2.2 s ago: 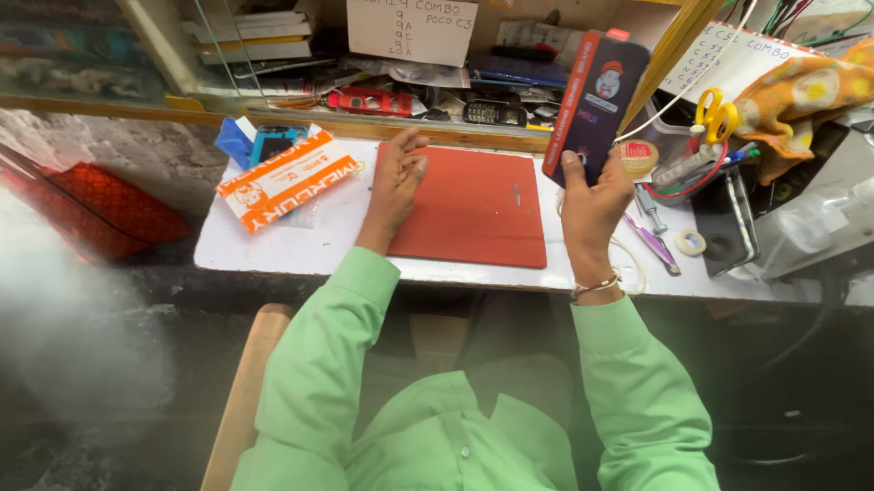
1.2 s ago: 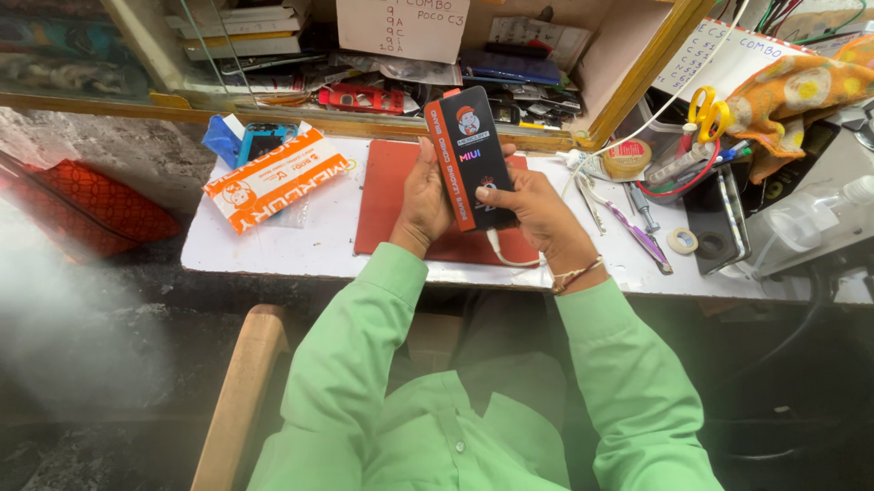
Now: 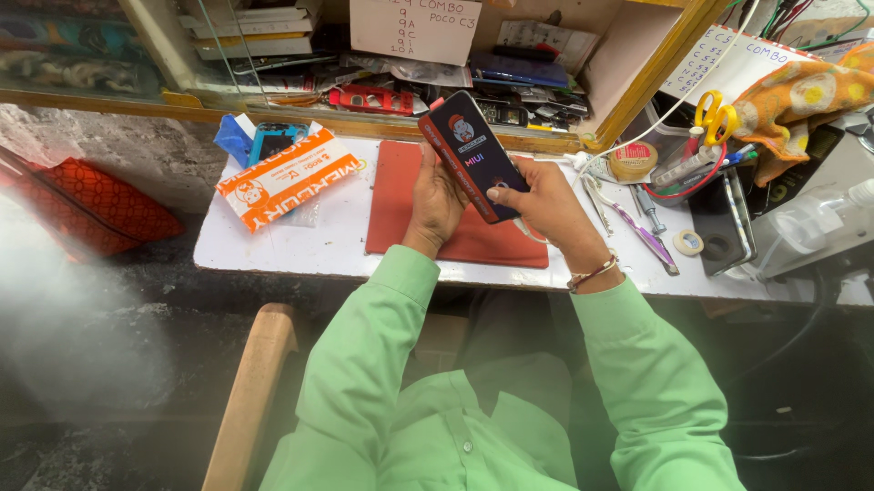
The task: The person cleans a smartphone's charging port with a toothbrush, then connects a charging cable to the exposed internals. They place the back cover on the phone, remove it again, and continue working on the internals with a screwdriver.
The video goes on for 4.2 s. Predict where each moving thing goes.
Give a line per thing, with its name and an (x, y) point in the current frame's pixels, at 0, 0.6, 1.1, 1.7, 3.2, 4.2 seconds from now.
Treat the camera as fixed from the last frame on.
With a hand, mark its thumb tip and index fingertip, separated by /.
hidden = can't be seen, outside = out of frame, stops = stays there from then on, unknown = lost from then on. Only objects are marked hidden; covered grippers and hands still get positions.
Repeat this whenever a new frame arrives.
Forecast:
smartphone with exposed internals: (475, 157) (477, 164) (483, 162) (475, 194) (466, 203) (466, 203)
white charging cable: (535, 236) (567, 255) (621, 227) (611, 224) stops
left hand: (422, 133)/(474, 130) (410, 133)/(456, 127) (391, 139)/(404, 120) (414, 161)/(401, 141) unknown
right hand: (490, 195)/(487, 176) (501, 191)/(507, 179) (511, 183)/(516, 177) (500, 206)/(490, 188) (378, 316)/(408, 262) (449, 321)/(392, 289)

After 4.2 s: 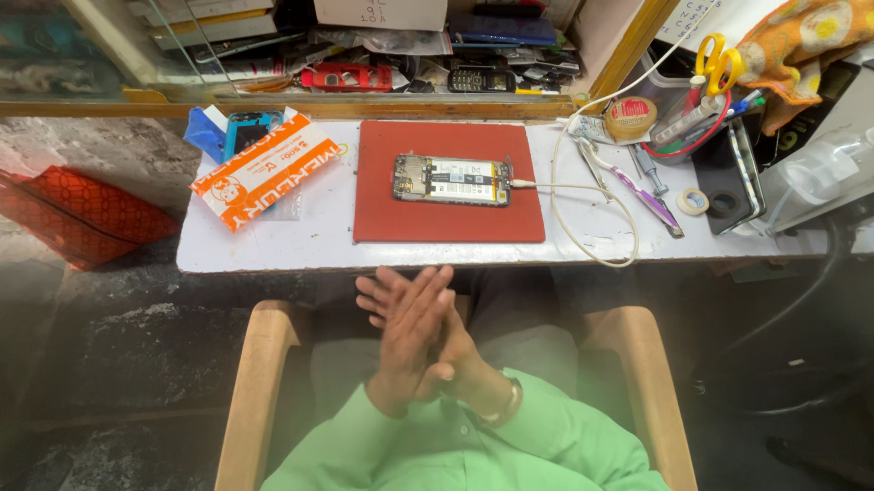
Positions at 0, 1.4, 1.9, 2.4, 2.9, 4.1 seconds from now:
smartphone with exposed internals: (452, 180) (459, 177) (455, 181) (455, 183) (462, 179) (463, 157)
orange and white Mercury packet: (268, 170) (268, 170) (268, 170) (268, 170) (285, 156) (179, 153)
blue phone back cover: (251, 132) (251, 132) (251, 132) (251, 132) (251, 132) (241, 152)
left hand: (446, 364)/(444, 288) (436, 200)/(425, 143) (435, 205)/(423, 146) (434, 206)/(423, 144) (321, 182)/(277, 120) (88, 110)/(149, 109)
right hand: (444, 312)/(383, 282) (525, 176)/(509, 160) (520, 180)/(504, 166) (520, 183)/(508, 165) (526, 180)/(516, 154) (224, 162)/(204, 121)

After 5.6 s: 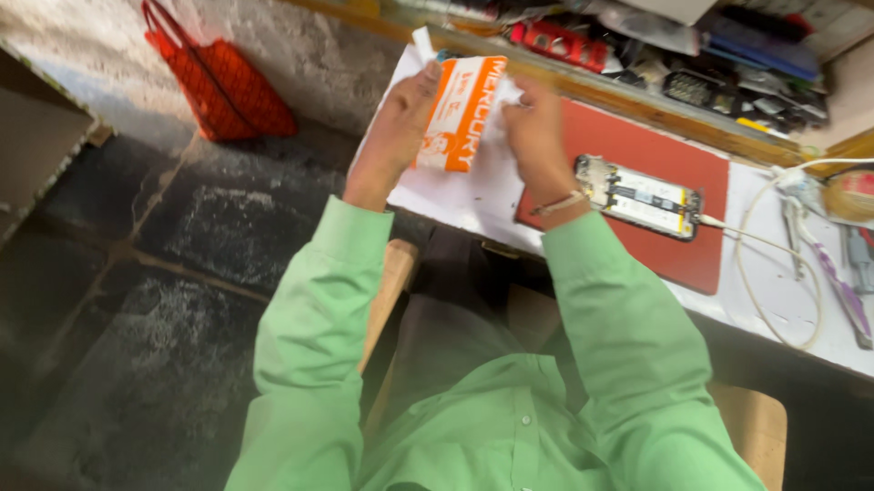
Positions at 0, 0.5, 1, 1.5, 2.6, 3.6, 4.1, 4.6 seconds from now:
orange and white Mercury packet: (460, 115) (460, 89) (460, 89) (460, 89) (397, 66) (399, 76) (380, 56) (451, 113)
blue phone back cover: hidden hidden hidden hidden (481, 85) (458, 95) (540, 31) (589, 59)
wide black motherboard cover: hidden hidden hidden hidden (483, 98) (443, 128) (575, 87) (623, 128)
clear plastic sleeve: (426, 155) (426, 155) (426, 155) (426, 155) (426, 155) (426, 155) (426, 155) (449, 108)
left hand: (432, 68)/(436, 89) (256, 235)/(262, 236) (335, 265)/(337, 271) (330, 232)/(333, 234) (455, 70)/(427, 55) (431, 74)/(423, 66) (427, 75)/(393, 49) (492, 148)/(441, 84)
right hand: (496, 101)/(505, 71) (408, 174)/(398, 162) (335, 158)/(328, 145) (337, 187)/(313, 163) (589, 253)/(590, 237) (463, 148)/(463, 112) (569, 77)/(575, 66) (622, 110)/(632, 90)

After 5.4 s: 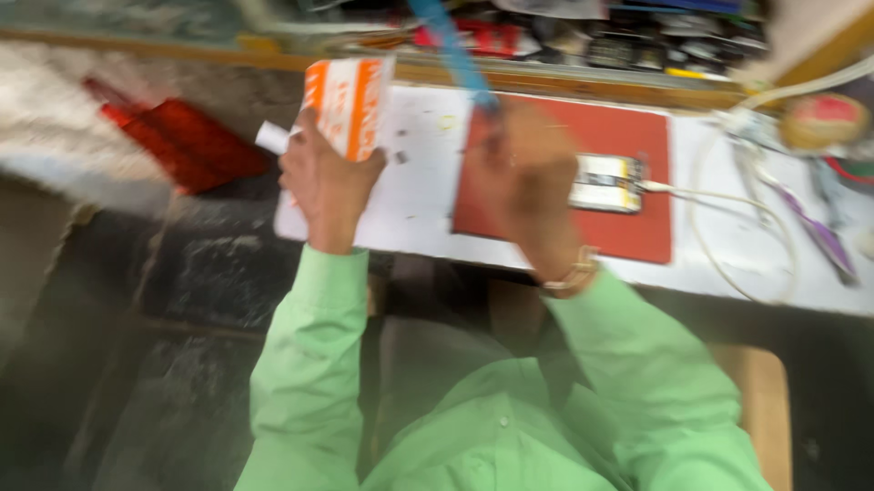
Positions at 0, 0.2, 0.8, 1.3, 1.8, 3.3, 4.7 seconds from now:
smartphone with exposed internals: (594, 183) (594, 183) (594, 183) (594, 183) (559, 172) (544, 193) (545, 198)
orange and white Mercury packet: (341, 116) (326, 151) (326, 184) stops
blue phone back cover: (453, 52) (358, 114) (345, 124) stops
clear plastic sleeve: (369, 109) (375, 120) (392, 147) stops
purple and white toothbrush: (808, 229) (808, 229) (808, 229) (808, 229) (808, 229) (808, 229) (865, 199)
narrow black speaker module: hidden hidden hidden hidden outside (748, 173) (731, 196)
left hand: (381, 158)/(307, 113) (365, 170)/(307, 122) (297, 191)/(273, 194) (582, 220)/(599, 159) (623, 196)/(646, 137) (619, 230)/(636, 172) (613, 241)/(627, 188)
right hand: (490, 138)/(491, 113) (395, 165)/(395, 147) (446, 210)/(445, 182) (836, 266)/(857, 250) outside (768, 182)/(764, 166) (842, 232)/(846, 211)

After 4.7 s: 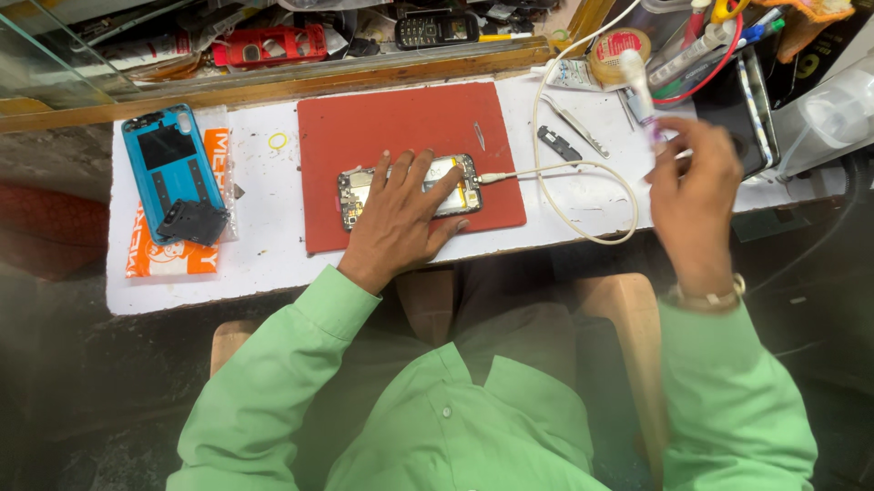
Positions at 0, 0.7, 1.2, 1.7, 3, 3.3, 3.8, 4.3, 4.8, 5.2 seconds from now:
purple and white toothbrush: (653, 125) (493, 230) (490, 231) (488, 235) (657, 133) stops
narrow black speaker module: (559, 145) (559, 145) (559, 145) (559, 145) (564, 114) (473, 167) (467, 170) (471, 177) (472, 178) (449, 136)
left hand: (462, 223)/(456, 168) (452, 221)/(449, 177) (452, 220)/(449, 176) (453, 220)/(449, 177) (452, 209)/(441, 157) (467, 216)/(455, 139) (475, 201)/(465, 130) (476, 204)/(469, 147) (477, 205)/(468, 153) (454, 159)/(434, 116)
right hand: (648, 159)/(645, 139) (501, 261)/(496, 229) (492, 267)/(489, 234) (487, 269)/(485, 236) (569, 136)/(577, 127) (490, 171)/(489, 165) (484, 172)/(482, 167) (520, 183)/(519, 176) (519, 192)/(517, 182) (518, 200)/(517, 189)

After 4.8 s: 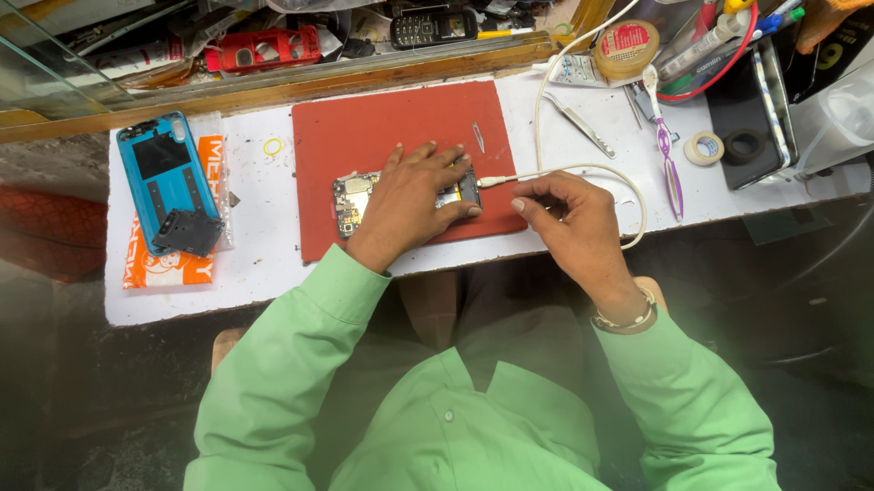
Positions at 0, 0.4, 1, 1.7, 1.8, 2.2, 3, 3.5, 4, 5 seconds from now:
narrow black speaker module: (468, 188) (442, 151) (448, 149) (458, 147) (452, 147) (435, 143) (407, 191) (458, 174) (466, 178) (465, 171)
left hand: (475, 215)/(465, 161) (447, 171)/(426, 124) (343, 114)/(371, 136) (470, 211)/(456, 153) (458, 182)/(440, 119) (448, 168)/(429, 113) (422, 211)/(390, 157) (468, 200)/(457, 127) (472, 203)/(465, 153) (450, 213)/(465, 184)
right hand: (518, 204)/(516, 193) (516, 213)/(515, 201) (515, 208)/(515, 240) (501, 305)/(489, 294) (493, 319)/(484, 303) (499, 285)/(488, 265) (477, 170)/(457, 155) (524, 177)/(493, 143) (535, 198)/(509, 166) (535, 213)/(510, 185)

